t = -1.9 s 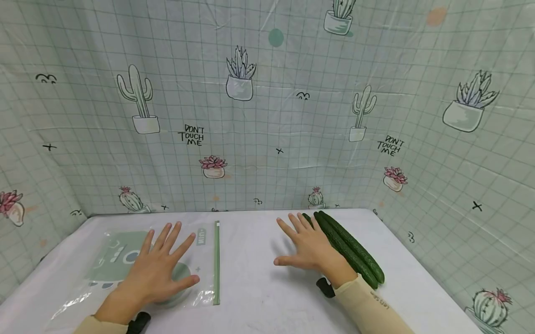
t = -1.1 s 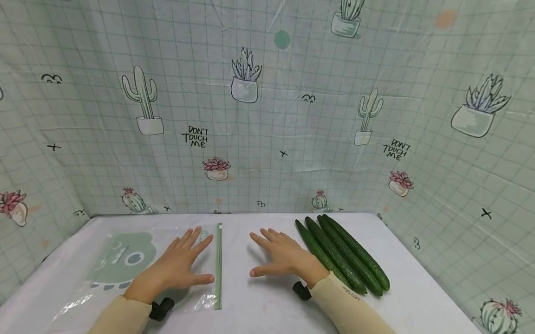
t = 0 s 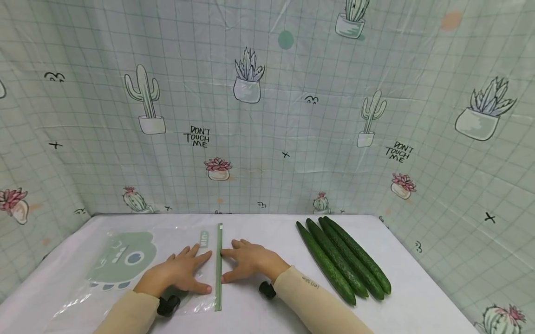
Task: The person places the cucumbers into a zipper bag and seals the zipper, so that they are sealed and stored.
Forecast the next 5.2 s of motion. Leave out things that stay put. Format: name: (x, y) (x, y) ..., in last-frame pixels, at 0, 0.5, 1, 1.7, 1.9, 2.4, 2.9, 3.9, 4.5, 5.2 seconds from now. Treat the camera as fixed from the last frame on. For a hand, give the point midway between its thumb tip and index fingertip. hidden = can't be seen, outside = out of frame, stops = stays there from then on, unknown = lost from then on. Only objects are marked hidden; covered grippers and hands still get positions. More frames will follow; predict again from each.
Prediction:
left hand: (215, 268) (208, 269) (211, 259) (214, 259) (215, 258) (209, 253) (206, 249) (206, 248) (214, 251) (214, 252)
right hand: (223, 263) (223, 263) (222, 263) (223, 264) (223, 264) (223, 264) (223, 262) (226, 267) (229, 260) (296, 251)

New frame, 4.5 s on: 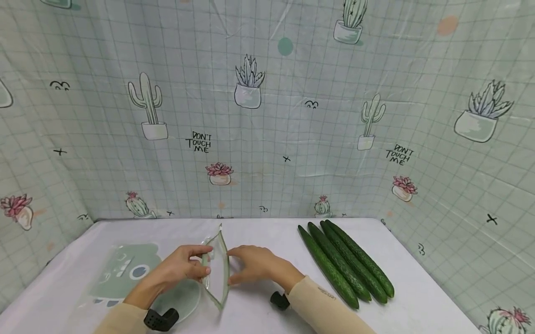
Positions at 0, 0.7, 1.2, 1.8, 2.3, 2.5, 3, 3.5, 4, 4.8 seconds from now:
long tapered green cucumber: (329, 267) (329, 267) (329, 267) (323, 268) (318, 269) (318, 269) (310, 268) (293, 264) (279, 268) (266, 286)
right hand: (231, 264) (298, 254) (315, 260) (311, 265) (314, 270) (314, 270) (310, 267) (302, 267) (293, 271) (282, 286)

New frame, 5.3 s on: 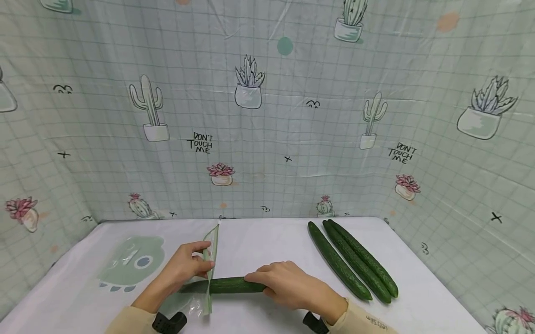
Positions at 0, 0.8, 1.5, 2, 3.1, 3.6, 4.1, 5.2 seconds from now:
long tapered green cucumber: (234, 285) (212, 289) (212, 291) (199, 284) (179, 285) (179, 284) (171, 275) (155, 287)
left hand: (216, 252) (213, 248) (203, 248) (208, 246) (210, 243) (199, 239) (207, 241) (201, 247)
right hand: (257, 283) (232, 288) (250, 291) (239, 281) (218, 280) (224, 279) (211, 274) (208, 280)

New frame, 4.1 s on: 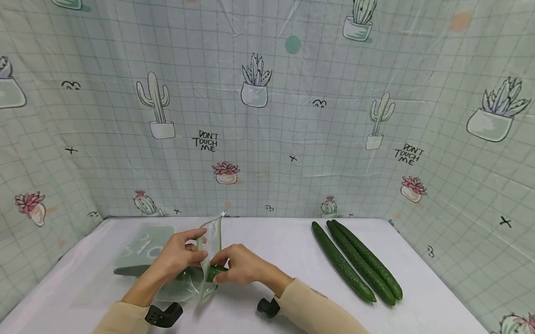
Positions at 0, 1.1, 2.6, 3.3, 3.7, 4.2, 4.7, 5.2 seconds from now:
clear zipper bag with green dinosaur print: (155, 260) (150, 263) (145, 264) (144, 265) stops
long tapered green cucumber: (176, 273) (160, 284) (148, 287) (141, 289) stops
left hand: (211, 240) (206, 245) (202, 246) (201, 245) stops
right hand: (215, 272) (211, 278) (213, 280) (206, 283) (239, 261) (309, 255) (330, 257) (336, 263)

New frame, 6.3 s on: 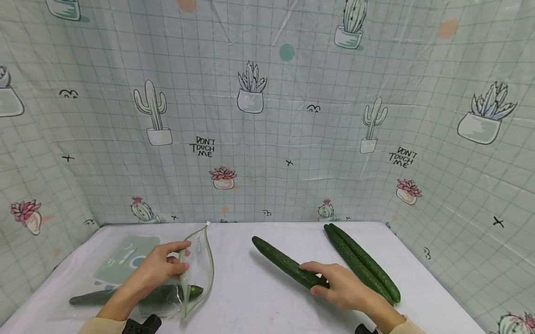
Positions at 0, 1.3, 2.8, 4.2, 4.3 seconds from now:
long dark green cucumber: (297, 271) (208, 274) (192, 278) (167, 277) (167, 277)
right hand: (306, 276) (233, 275) (237, 274) (208, 275) (210, 276)

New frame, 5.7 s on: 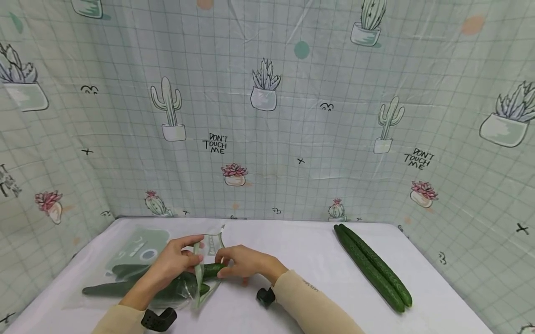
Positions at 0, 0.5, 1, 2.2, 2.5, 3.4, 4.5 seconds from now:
long dark green cucumber: (170, 271) (166, 272) (157, 272) (154, 272) stops
right hand: (219, 270) (220, 272) (213, 272) (211, 270) (223, 266) (320, 259) (362, 264)

